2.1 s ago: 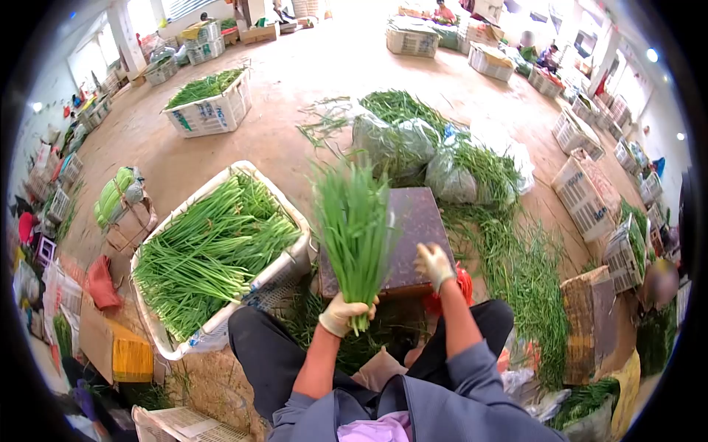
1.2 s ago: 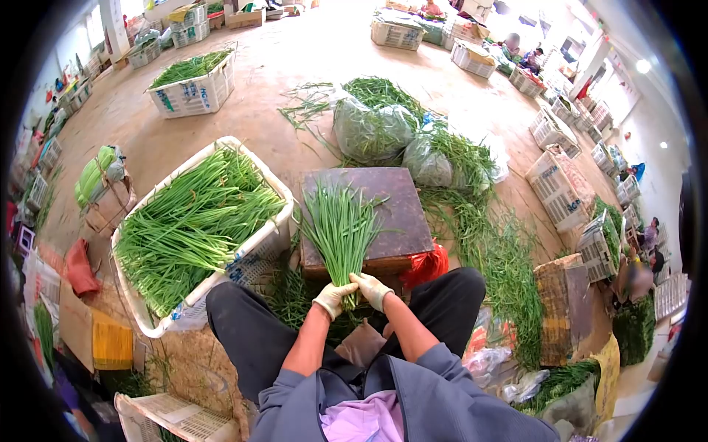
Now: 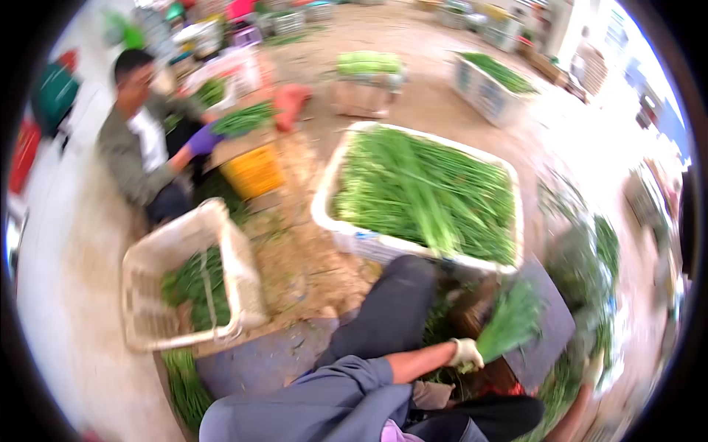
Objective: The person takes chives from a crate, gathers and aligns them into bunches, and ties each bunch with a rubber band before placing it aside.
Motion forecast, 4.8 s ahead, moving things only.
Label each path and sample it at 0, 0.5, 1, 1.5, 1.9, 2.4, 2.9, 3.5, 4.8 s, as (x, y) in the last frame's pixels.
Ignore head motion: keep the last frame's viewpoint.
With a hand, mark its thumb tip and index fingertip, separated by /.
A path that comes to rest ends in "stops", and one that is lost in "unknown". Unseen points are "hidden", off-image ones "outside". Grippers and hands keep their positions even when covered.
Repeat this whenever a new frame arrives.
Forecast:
left hand: (483, 365)/(480, 364) (472, 370)/(477, 361) (478, 360)/(486, 345) (480, 353)/(485, 344) (479, 340)/(484, 344) (480, 338)/(488, 347) (478, 338)/(485, 347) (479, 338)/(485, 346) (490, 354)/(490, 356)
right hand: (589, 354)/(604, 343) (465, 358)/(470, 350) (485, 348)/(485, 343) (491, 349)/(491, 344) (495, 355)/(491, 348) (498, 352)/(502, 355) (492, 352)/(491, 354) (495, 353)/(494, 351) (523, 364)/(514, 366)

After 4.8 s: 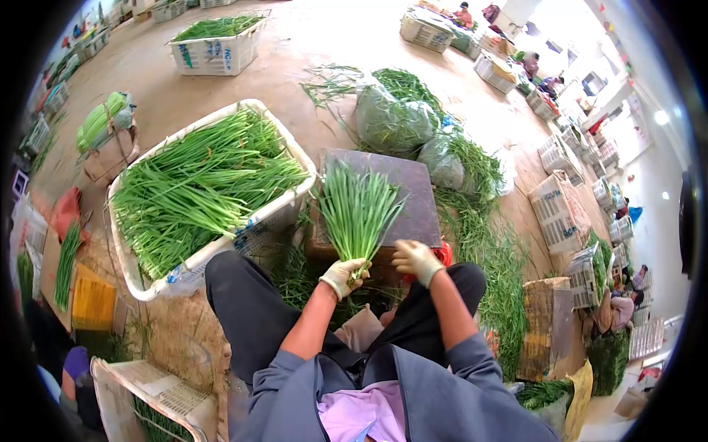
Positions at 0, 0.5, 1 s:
fanned bunch of green chives: (356, 218) (377, 218) (342, 221)
left hand: (362, 260)/(366, 260) (389, 288)/(370, 256) (374, 259)/(375, 260)
right hand: (401, 239)/(397, 246) (371, 253)/(371, 252) (351, 290)/(351, 270)

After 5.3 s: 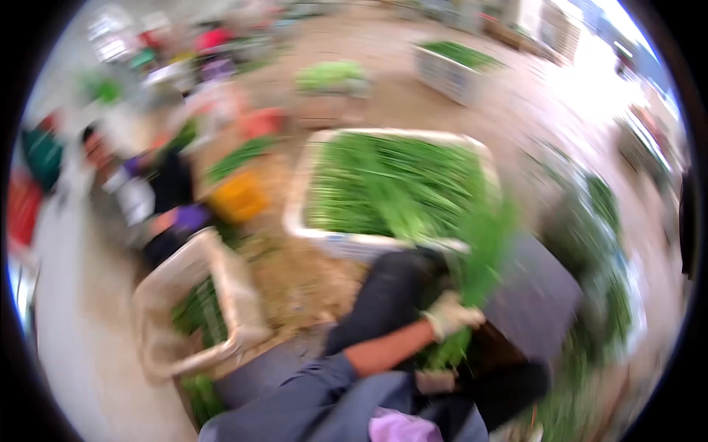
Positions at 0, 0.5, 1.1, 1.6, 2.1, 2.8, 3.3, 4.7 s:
fanned bunch of green chives: (481, 260) (461, 245) (443, 231) (509, 228) (539, 269) (527, 275) stops
thin red tie band: hidden (559, 405) (528, 308) (501, 294) stops
handful of long green chives: (393, 199) (393, 199) (393, 199) (393, 199) (393, 199) (393, 199) (374, 186) (380, 232)
left hand: (481, 316)/(481, 307) (472, 301)/(476, 285) (461, 289)/(464, 274) (521, 281)/(520, 271) (467, 283)/(471, 269) (369, 223)/(372, 219) (380, 222)/(382, 217) (396, 249)/(402, 238)
right hand: (530, 425)/(534, 424) (572, 404)/(568, 406) (522, 300)/(520, 303) (488, 302)/(520, 285) (513, 310)/(535, 306) (402, 231)/(433, 202) (397, 229)/(411, 193) (383, 318)/(415, 276)

